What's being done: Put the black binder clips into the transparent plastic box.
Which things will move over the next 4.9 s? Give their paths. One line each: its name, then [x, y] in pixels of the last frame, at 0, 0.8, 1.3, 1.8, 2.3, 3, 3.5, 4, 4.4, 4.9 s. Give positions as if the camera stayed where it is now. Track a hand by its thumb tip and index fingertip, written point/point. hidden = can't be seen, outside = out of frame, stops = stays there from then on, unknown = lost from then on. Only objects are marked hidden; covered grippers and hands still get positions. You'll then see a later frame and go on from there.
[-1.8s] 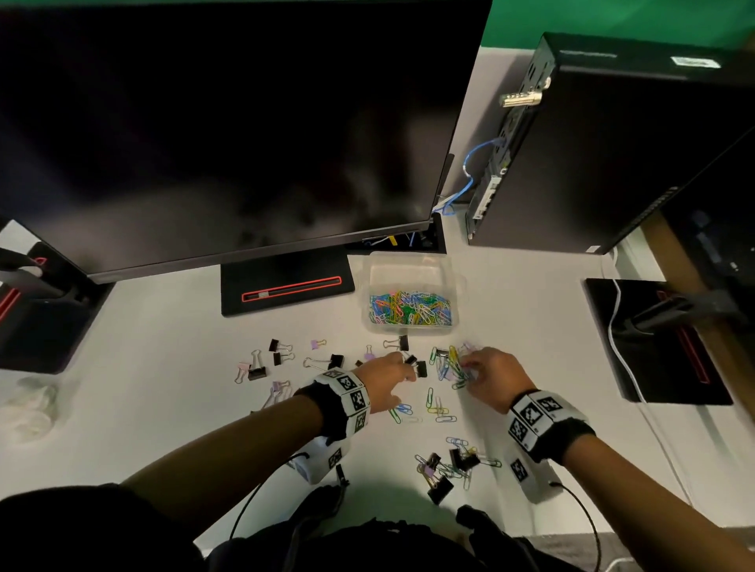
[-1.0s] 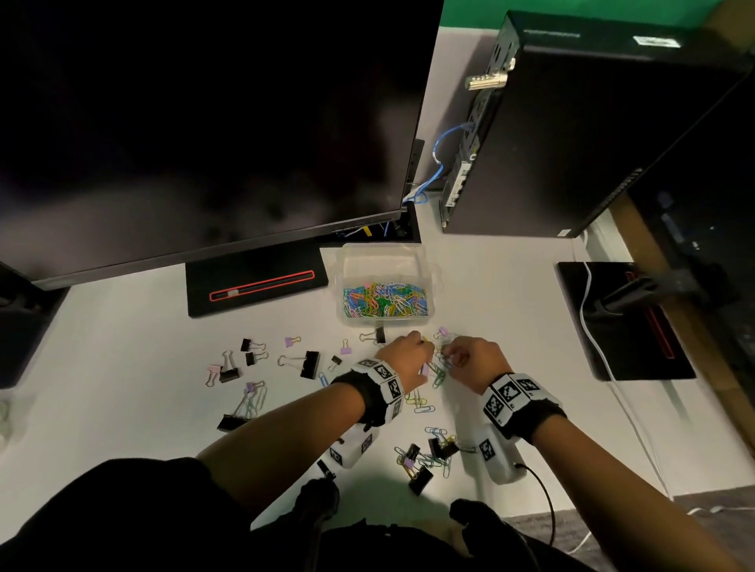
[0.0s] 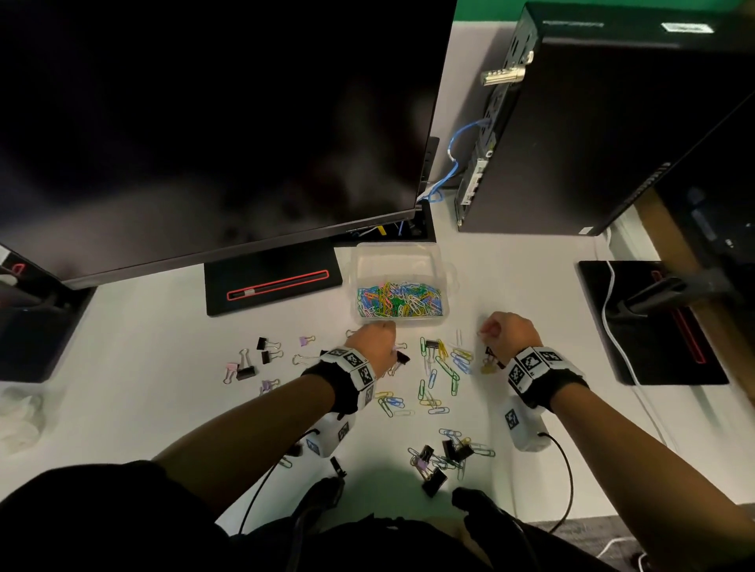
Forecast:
bunch of coloured paper clips: [442, 369] [435, 377] [426, 396] [422, 405] [428, 309] hidden hidden hidden hidden hidden
small purple binder clip: [470, 336] [490, 339] stops
left hand: [393, 343]/[387, 334] [409, 355]/[417, 323] [398, 412]/[409, 366] [409, 404]/[415, 390] [387, 367]/[390, 367] [370, 310]/[391, 290] [377, 371]/[388, 348] [386, 409]/[402, 378] [404, 401]/[421, 373] [406, 413]/[409, 390]
right hand: [488, 336]/[484, 334] [457, 380]/[442, 365] [425, 426]/[425, 367] [437, 403]/[435, 397] [428, 317]/[425, 309] [450, 353]/[431, 353] [443, 373]/[421, 367] [478, 412]/[473, 383] [485, 398]/[470, 379] [420, 424]/[423, 398]

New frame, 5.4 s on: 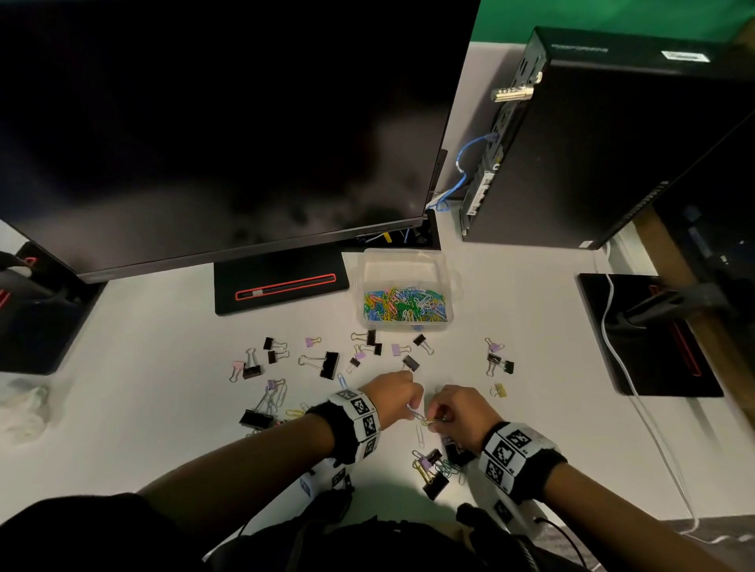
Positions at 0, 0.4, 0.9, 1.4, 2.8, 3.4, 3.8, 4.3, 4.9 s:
black binder clip: [451, 453] [451, 453] [451, 453] [451, 453] [451, 453] [451, 453] [451, 453] [451, 453] [437, 436]
small bunch of coloured paper clips: [422, 416] [426, 382] [431, 340] [436, 298] hidden hidden hidden hidden hidden
left hand: [412, 412]/[412, 401] [383, 394]/[401, 389] [388, 368]/[395, 366] [380, 287]/[391, 284] [415, 435]/[428, 427] [415, 427]/[416, 418] [405, 345]/[401, 347] [401, 303]/[406, 288] [453, 464]/[461, 442]
right hand: [430, 425]/[427, 416] [445, 414]/[438, 408] [442, 401]/[438, 398] [437, 304]/[426, 301] [488, 426]/[477, 417] [491, 462]/[494, 448] [487, 468]/[492, 455] [484, 453]/[489, 451] [499, 439]/[499, 433]

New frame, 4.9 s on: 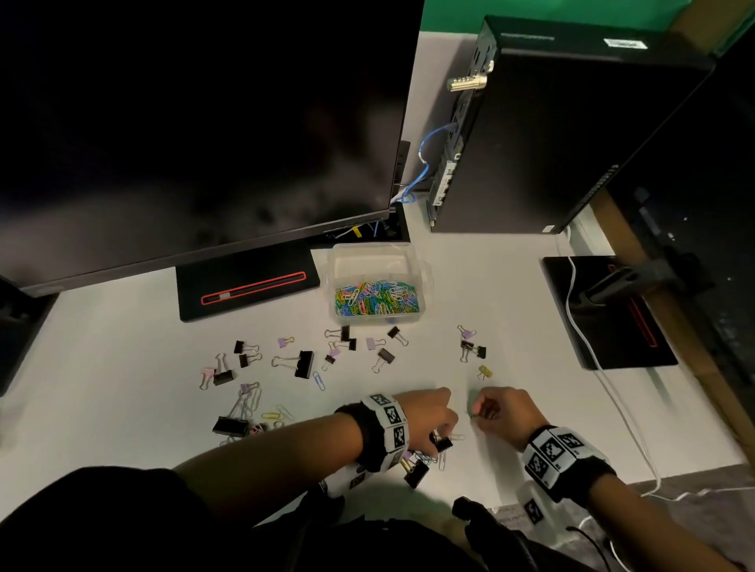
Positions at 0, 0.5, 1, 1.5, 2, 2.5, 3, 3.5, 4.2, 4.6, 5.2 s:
black binder clip: [410, 420] [394, 403] [358, 386] [324, 369] stops
black binder clip: [442, 445] [442, 445] [442, 445] [412, 425] [400, 414] [369, 389] [358, 376] stops
small black and purple binder clips: [405, 450] [405, 450] [405, 450] [405, 450] [405, 450] [405, 450] [405, 450] [389, 437] [351, 394] hidden hidden
left hand: [433, 452]/[439, 430] [392, 412]/[390, 393] [384, 415]/[377, 387] [425, 432]/[415, 404] [406, 419]/[404, 405] [376, 392]/[372, 383] [398, 444]/[403, 412] [392, 442]/[396, 422] [356, 403]/[357, 383] [384, 431]/[389, 418] [387, 430]/[387, 426]
right hand: [476, 423]/[475, 417] [456, 361]/[451, 356] [406, 292]/[395, 295] [454, 390]/[442, 385] [432, 425]/[425, 407] [428, 420]/[425, 413] [434, 400]/[432, 401] [404, 306]/[407, 303] [443, 452]/[435, 433] [429, 452]/[422, 434] [410, 446]/[409, 437]

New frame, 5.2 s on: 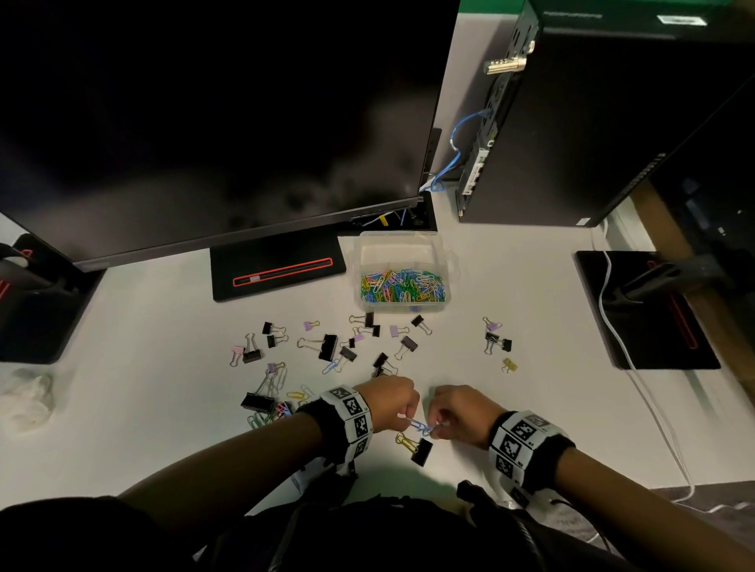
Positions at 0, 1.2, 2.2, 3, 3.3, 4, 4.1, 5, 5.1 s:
large black binder clip: [421, 452] [421, 452] [424, 427] [453, 398] stops
yellow paper clip: [406, 442] [406, 442] [409, 421] hidden hidden hidden hidden hidden hidden
small black binder clip: [506, 344] [506, 344] [506, 344] [506, 344] [507, 345] [490, 362] stops
left hand: [408, 416]/[408, 412] [398, 364]/[406, 359] [409, 421]/[406, 416] [392, 291]/[395, 293] [394, 282]/[396, 279] [373, 345]/[378, 323] [378, 369]/[385, 331] [314, 349]/[323, 327] [304, 355]/[311, 336]
right hand: [430, 433]/[430, 425] [439, 308]/[440, 313] [429, 449]/[430, 413] [462, 404]/[468, 374] [504, 350]/[501, 326] [473, 345]/[474, 344] [474, 347]/[474, 347] [393, 332]/[381, 332] [371, 352]/[361, 348]

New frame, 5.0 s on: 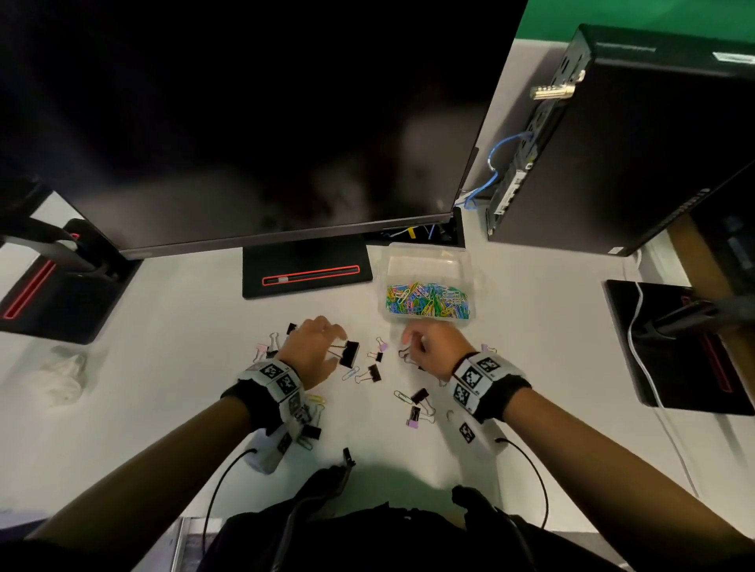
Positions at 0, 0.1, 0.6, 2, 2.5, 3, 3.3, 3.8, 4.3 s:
large black binder clip: hidden hidden [281, 401] [240, 396] [231, 380] stops
green and yellow paper clips: hidden hidden hidden [245, 428] [245, 428] [245, 428] [245, 428] [263, 409] [268, 396]
left hand: [336, 354]/[346, 333] [325, 359]/[333, 341] [303, 406]/[295, 362] [273, 411]/[260, 360] [288, 428]/[290, 364] [290, 416]/[302, 375] [279, 416]/[295, 373] [314, 400]/[326, 383] [310, 384]/[311, 378]
right hand: [416, 345]/[403, 344] [392, 362]/[382, 357] [383, 377]/[378, 371] [374, 367]/[361, 358] [357, 377]/[350, 378] [319, 399]/[328, 383] [319, 399]/[320, 390] [333, 403]/[335, 392] [343, 401]/[346, 395]

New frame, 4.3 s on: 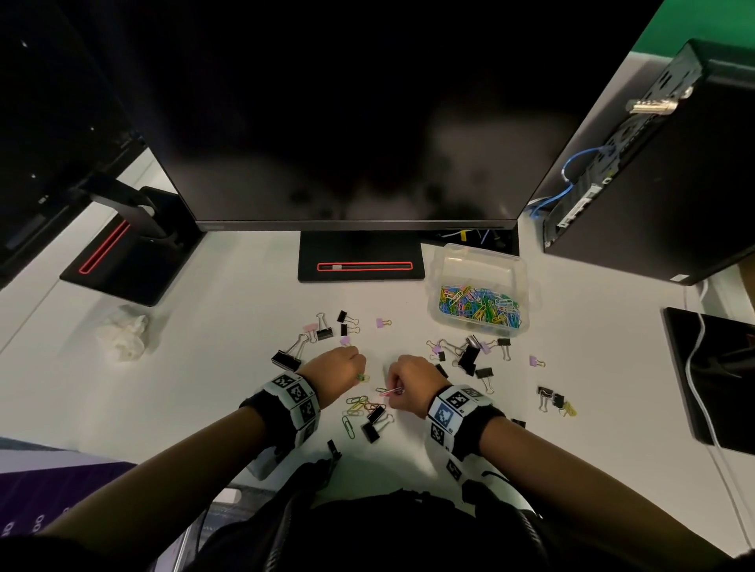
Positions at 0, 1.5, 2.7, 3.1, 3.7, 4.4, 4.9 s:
green and yellow paper clips: [361, 377] [378, 368] [453, 307] hidden hidden hidden hidden
pair of black binder clips: [373, 425] [373, 425] [373, 425] [373, 425] [373, 425] [402, 404] hidden
left hand: [357, 373]/[357, 367] [360, 371]/[361, 367] [429, 325]/[423, 319] [461, 299]/[474, 287] [361, 396]/[377, 361] [366, 407]/[370, 386] [366, 401]/[365, 392]
right hand: [389, 393]/[391, 388] [379, 384]/[383, 376] [454, 348]/[450, 349] [508, 308]/[501, 306] [402, 400]/[401, 386] [392, 422]/[395, 389] [400, 405]/[404, 370]

